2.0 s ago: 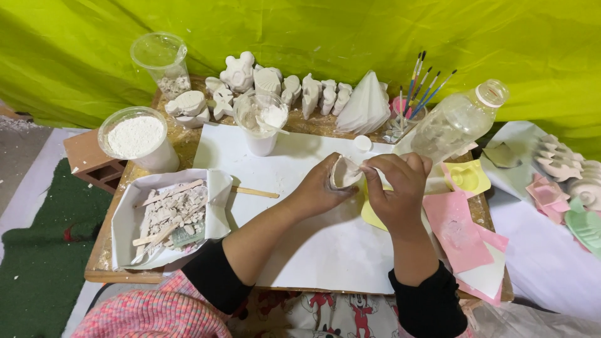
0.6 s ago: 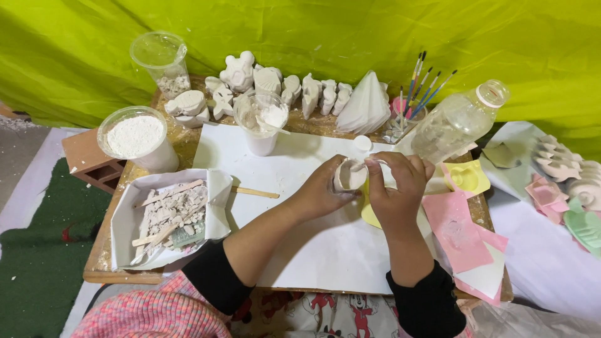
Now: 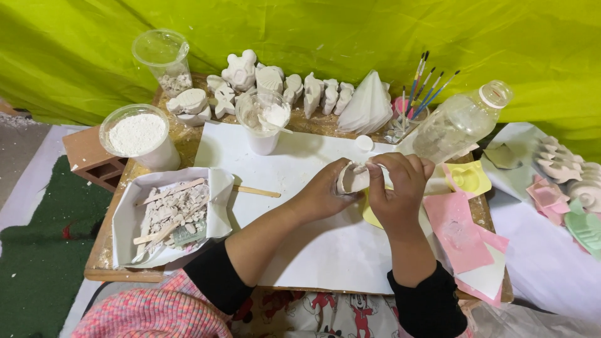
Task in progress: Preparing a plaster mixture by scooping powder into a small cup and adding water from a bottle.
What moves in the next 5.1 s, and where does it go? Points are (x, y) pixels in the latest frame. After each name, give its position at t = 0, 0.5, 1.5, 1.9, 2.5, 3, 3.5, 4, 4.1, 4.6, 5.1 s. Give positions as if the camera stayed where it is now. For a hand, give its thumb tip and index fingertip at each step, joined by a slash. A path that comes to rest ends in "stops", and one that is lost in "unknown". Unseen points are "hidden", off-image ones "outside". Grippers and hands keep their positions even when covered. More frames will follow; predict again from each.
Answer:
wooden stirring stick: (363, 168) (354, 177) (359, 173) (364, 171) (365, 169) (354, 173) (351, 181) (359, 174) (351, 176) (355, 170) (357, 170)
right hand: (370, 160)/(372, 161) (352, 174)/(352, 175) (358, 169)/(359, 169) (366, 165)/(369, 164) (370, 160)/(373, 163) (356, 169)/(358, 170) (350, 177)/(350, 179) (357, 172)/(358, 171) (352, 174)/(352, 173) (356, 167)/(356, 167) (356, 168)/(358, 167)

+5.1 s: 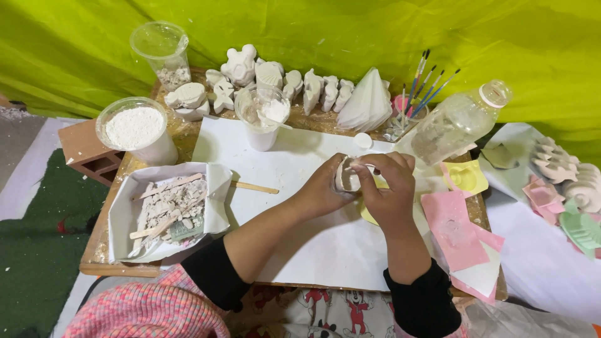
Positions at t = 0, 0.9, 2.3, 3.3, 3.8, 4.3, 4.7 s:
small plaster mixing cup: (346, 177) hidden (350, 173) (323, 148) (329, 150) stops
wooden stirring stick: (357, 167) hidden (375, 176) (341, 139) (349, 142) stops
clear plastic cup partly filled with powder: (262, 118) (262, 118) (381, 80) (357, 135) stops
clear plastic spoon: (276, 122) (276, 122) (411, 74) (397, 112) (391, 127) (383, 131) (386, 128)
left hand: (359, 193)/(355, 167) (351, 173)/(342, 146) (352, 189)/(355, 172) (334, 169)/(328, 130) (342, 173)/(335, 124) stops
right hand: (356, 165)/(358, 164) (295, 159)/(303, 114) (420, 84)/(411, 82) (358, 160)/(364, 130) (390, 129)/(390, 119) (388, 127)/(374, 129) (412, 120)/(396, 126)

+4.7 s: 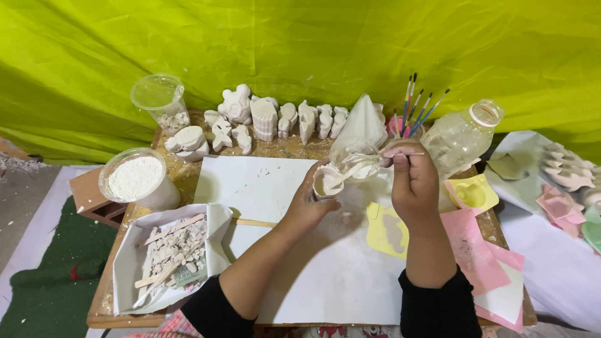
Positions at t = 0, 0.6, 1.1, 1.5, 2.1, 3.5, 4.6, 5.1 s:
wooden stirring stick: (347, 175) (348, 174) (347, 175) (348, 175) (350, 177) (353, 179) (363, 180) (358, 181)
clear plastic spoon: (377, 160) (376, 161) (366, 162) (380, 159) (375, 158) (393, 155) (371, 180) (365, 181)
left hand: (341, 208)/(330, 159) (344, 208)/(331, 160) (344, 206)/(332, 159) (346, 208)/(331, 159) (349, 209)/(333, 160) (342, 209)/(333, 179) stops
right hand: (402, 150)/(388, 156) (393, 155)/(382, 158) (379, 157)/(368, 160) (394, 153)/(381, 151) (385, 154)/(375, 150) (431, 150)/(429, 141) (386, 173)/(387, 154) (376, 178)/(387, 150)

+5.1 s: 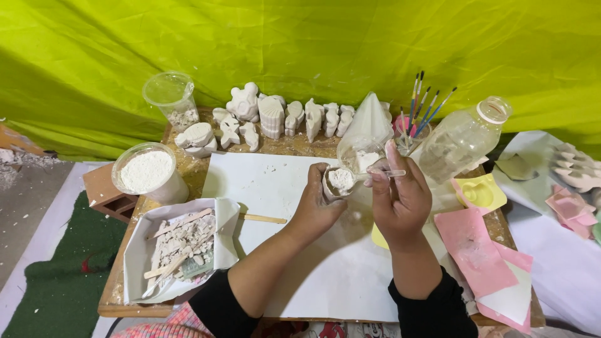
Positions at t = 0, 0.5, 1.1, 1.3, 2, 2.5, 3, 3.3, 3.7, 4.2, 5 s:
wooden stirring stick: (362, 177) (359, 178) (355, 178) (353, 179) (349, 182) (354, 178) stops
clear plastic spoon: (368, 176) (369, 176) (373, 181) (375, 181) (374, 177) (379, 173) (384, 170) (383, 169) (417, 159) (372, 156) (374, 154)
left hand: (344, 205)/(337, 174) (341, 206)/(335, 175) (343, 204)/(337, 175) (342, 205)/(337, 175) (341, 205)/(335, 175) (341, 203)/(334, 174) (341, 203)/(334, 175) (341, 204)/(334, 176) (340, 203)/(333, 175) (343, 203)/(335, 175) (353, 207)/(341, 158)
right hand: (379, 173)/(390, 146) (382, 178)/(395, 149) (381, 186)/(386, 162) (388, 187)/(387, 167) (384, 180)/(383, 160) (403, 169)/(402, 171) (414, 167)/(414, 168) (410, 167)/(411, 169) (448, 164)/(453, 160) (384, 152)/(379, 148) (383, 153)/(383, 143)

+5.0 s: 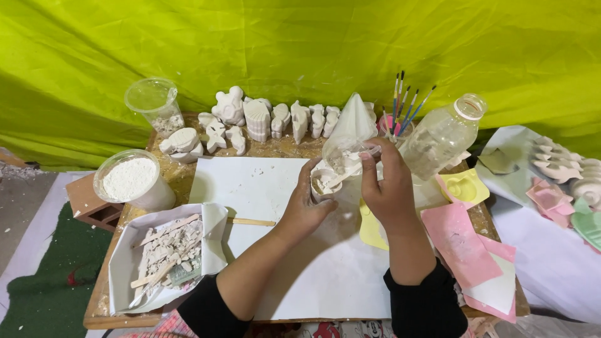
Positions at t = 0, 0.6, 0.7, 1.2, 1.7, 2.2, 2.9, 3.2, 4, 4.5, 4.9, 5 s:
wooden stirring stick: (344, 176) (347, 176) (347, 176) (348, 177) (348, 178) (351, 177) (354, 177) stops
clear plastic spoon: (359, 154) (372, 154) (373, 154) (379, 151) (385, 153) (376, 165) (367, 171) stops
left hand: (340, 207)/(327, 159) (340, 206)/(329, 170) (341, 206)/(330, 171) (336, 203)/(323, 182) (334, 206)/(326, 183) (332, 205)/(324, 182) (330, 205)/(323, 180) (331, 206)/(323, 180) (333, 208)/(328, 183) stops
right hand: (367, 152)/(367, 143) (379, 150)/(390, 144) (380, 148)/(392, 143) (407, 144)/(424, 139) (424, 147)/(447, 137) (403, 153)/(433, 130) (383, 163)/(412, 133) (388, 165)/(417, 135) (383, 165)/(408, 134) stops

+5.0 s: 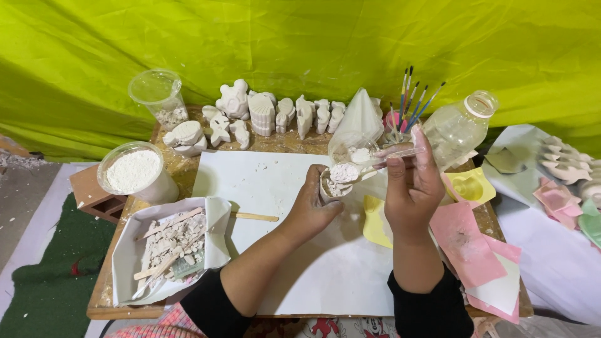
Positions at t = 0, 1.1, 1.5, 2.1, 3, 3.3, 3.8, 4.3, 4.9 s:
clear plastic spoon: (374, 163) (371, 171) (388, 165) (368, 155) (374, 152) (379, 152) (385, 147) (380, 155) (362, 172)
right hand: (394, 160)/(418, 130) (396, 172)/(408, 155) (425, 171)/(446, 160) (371, 146)/(374, 143) (381, 143)/(384, 144) (398, 141)/(403, 139) (417, 139)/(425, 137) (412, 141)/(419, 141) (375, 169)/(383, 168)

